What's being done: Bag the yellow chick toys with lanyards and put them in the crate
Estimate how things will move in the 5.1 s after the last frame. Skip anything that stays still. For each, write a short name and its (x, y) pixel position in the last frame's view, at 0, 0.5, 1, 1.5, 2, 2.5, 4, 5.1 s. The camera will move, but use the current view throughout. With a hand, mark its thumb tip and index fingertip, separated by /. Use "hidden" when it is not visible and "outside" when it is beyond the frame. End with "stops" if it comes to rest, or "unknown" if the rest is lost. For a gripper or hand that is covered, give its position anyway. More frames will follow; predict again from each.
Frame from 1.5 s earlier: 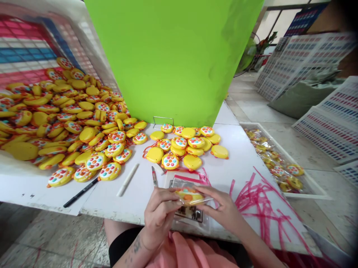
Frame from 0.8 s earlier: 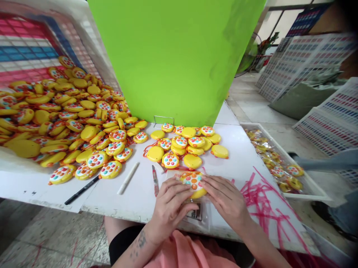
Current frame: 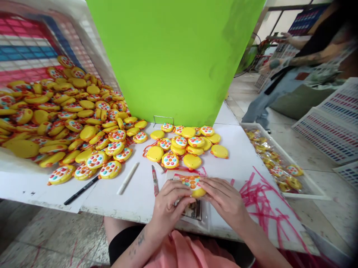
yellow chick toy in clear bag: (193, 186) (194, 188) (195, 182) (193, 188) (191, 203) (250, 154) hidden hidden
yellow chick toy with lanyard: (219, 151) (219, 151) (219, 151) (219, 151) (219, 151) (219, 151) (210, 171) (186, 186)
left hand: (193, 199)/(193, 195) (188, 193)/(192, 193) (190, 197)/(188, 193) (188, 195)/(186, 193) (183, 183)/(179, 186) (186, 187)/(187, 180) (185, 187)/(182, 184) (185, 186)/(186, 185)
right hand: (207, 193)/(199, 184) (204, 194)/(197, 184) (210, 190)/(203, 181) (204, 196)/(200, 183) (210, 191)/(200, 192) (271, 164)/(259, 161) (215, 173)/(212, 164) (194, 166)/(190, 169)

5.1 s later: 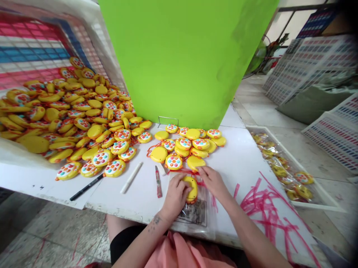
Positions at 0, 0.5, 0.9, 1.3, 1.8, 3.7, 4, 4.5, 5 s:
yellow chick toy with lanyard: (190, 189) (191, 209) (190, 206) (193, 209) (196, 208) hidden hidden (294, 140) hidden
clear printed plastic bag: (192, 207) (191, 204) (190, 201) (193, 206) (196, 205) hidden (195, 177) (292, 141) hidden
left hand: (188, 188)/(189, 188) (191, 186)/(191, 188) (183, 181)/(183, 183) (188, 185)/(192, 185) (191, 186)/(196, 186) unknown
right hand: (198, 169)/(193, 171) (199, 177)/(195, 170) (203, 176)/(199, 168) (186, 184)/(178, 174) (199, 174)/(195, 172) (210, 185)/(204, 184) (204, 183)/(204, 188) (248, 159)/(246, 155) (197, 167)/(202, 158)

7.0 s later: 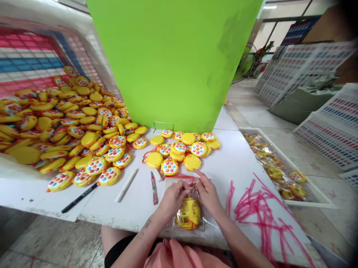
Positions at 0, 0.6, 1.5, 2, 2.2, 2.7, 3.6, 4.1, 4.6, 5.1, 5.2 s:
yellow chick toy with lanyard: (189, 213) (183, 206) (190, 209) (188, 205) (188, 203) (187, 204) (187, 202) (189, 201) (187, 201) (266, 147) hidden
clear printed plastic bag: (189, 209) (186, 207) (189, 206) (188, 203) (188, 202) (187, 202) (187, 202) (189, 203) (187, 203) (266, 147) hidden
pink adhesive backing strip: hidden hidden (187, 181) (212, 178) (222, 191) hidden hidden hidden hidden hidden hidden
left hand: (187, 189)/(187, 192) (168, 184)/(167, 177) (184, 186)/(186, 185) (179, 184)/(181, 184) (176, 183)/(177, 185) (179, 187)/(178, 189) (177, 186)/(177, 189) (175, 189)/(176, 191) (174, 185)/(171, 193) (188, 197)/(186, 192) (187, 196)/(185, 192)
right hand: (197, 179)/(194, 170) (234, 180)/(233, 175) (193, 183)/(187, 174) (226, 175)/(223, 173) (232, 182)/(229, 179) (203, 179)/(201, 183) (202, 181)/(200, 183) (203, 187)/(201, 186) (200, 183)/(197, 178) (239, 162)/(243, 156) (216, 163)/(217, 157)

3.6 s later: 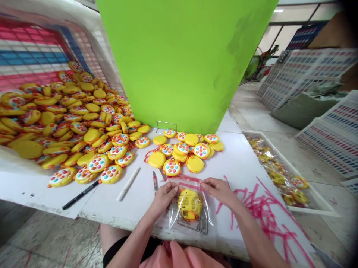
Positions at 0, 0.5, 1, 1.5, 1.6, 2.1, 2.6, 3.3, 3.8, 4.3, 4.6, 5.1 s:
yellow chick toy with lanyard: (190, 204) (192, 203) (190, 203) (274, 151) hidden hidden hidden hidden hidden hidden hidden hidden
yellow chick toy with lanyard: (195, 164) (195, 164) (195, 164) (195, 164) (195, 164) (201, 170) (204, 176) (192, 198) (186, 208) (193, 211) (193, 209) (190, 208)
clear printed plastic bag: (190, 204) (192, 204) (190, 205) (274, 151) hidden hidden hidden hidden hidden hidden hidden hidden
left hand: (180, 187)/(179, 190) (178, 190)/(179, 192) (177, 186)/(173, 193) (190, 198)/(189, 194) (189, 197)/(187, 193) (189, 195)/(191, 196) (192, 195)/(195, 192) (190, 191)/(191, 192) (180, 185)/(177, 177) (186, 188)/(189, 183) (186, 189)/(190, 188) (180, 187)/(181, 183)
right hand: (205, 183)/(203, 185) (206, 189)/(204, 188) (203, 185)/(200, 180) (244, 165)/(248, 159) (220, 165)/(221, 160) (200, 171)/(205, 164) (209, 178)/(208, 170) (203, 187)/(198, 182) (201, 182)/(197, 175) (191, 183)/(184, 174) (204, 172)/(205, 166) (191, 183)/(189, 178)

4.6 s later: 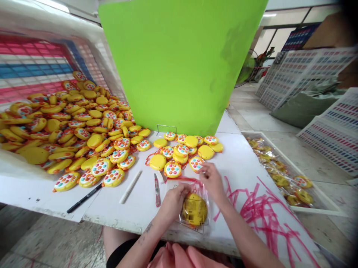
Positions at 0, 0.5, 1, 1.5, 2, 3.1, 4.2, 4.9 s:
yellow chick toy with lanyard: (194, 209) (191, 208) (191, 207) (192, 205) (192, 204) (240, 160) hidden hidden
yellow chick toy with lanyard: (196, 163) (196, 163) (196, 163) (196, 163) (196, 163) (196, 163) (216, 170) (192, 192)
clear printed plastic bag: (194, 206) (192, 207) (191, 206) (191, 205) (190, 206) (244, 160) hidden hidden
pink adhesive backing strip: hidden (185, 181) (195, 179) (220, 199) hidden hidden hidden hidden
left hand: (187, 190)/(191, 189) (181, 188)/(182, 184) (180, 188)/(183, 186) (180, 187)/(182, 185) (182, 188)/(182, 189) (185, 192)/(183, 197) (191, 195)/(192, 185) (189, 193)/(191, 192)
right hand: (204, 173)/(205, 167) (191, 184)/(189, 179) (203, 170)/(205, 165) (228, 184)/(224, 181) (198, 186)/(196, 186) (257, 164)/(261, 158) (217, 176)/(216, 163) (191, 181)/(185, 178)

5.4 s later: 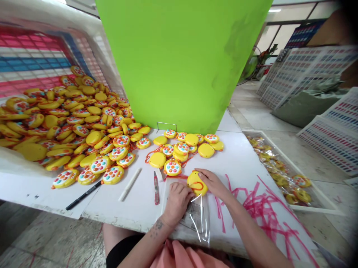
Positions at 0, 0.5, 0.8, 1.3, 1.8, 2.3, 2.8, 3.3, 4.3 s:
yellow chick toy with lanyard: (197, 183) (197, 181) (197, 180) (195, 191) stops
small red craft knife: (156, 188) (156, 188) (156, 188) (156, 188) (150, 180) (140, 191) (149, 180) (146, 171) (203, 187)
left hand: (193, 194)/(193, 192) (194, 196)/(195, 196) (192, 194)/(192, 191) (201, 203)/(196, 188) (192, 197)/(199, 186) (202, 205)/(196, 182) (200, 204)/(197, 182) (195, 200)/(196, 183) (202, 206)/(198, 184)
right hand: (198, 173)/(193, 170) (198, 171)/(194, 169) (198, 169)/(192, 169) (191, 172)/(186, 169) (137, 194)/(137, 189) (145, 194)/(142, 187) (149, 190)/(145, 182) (147, 175)/(143, 168) (206, 195)/(201, 194)

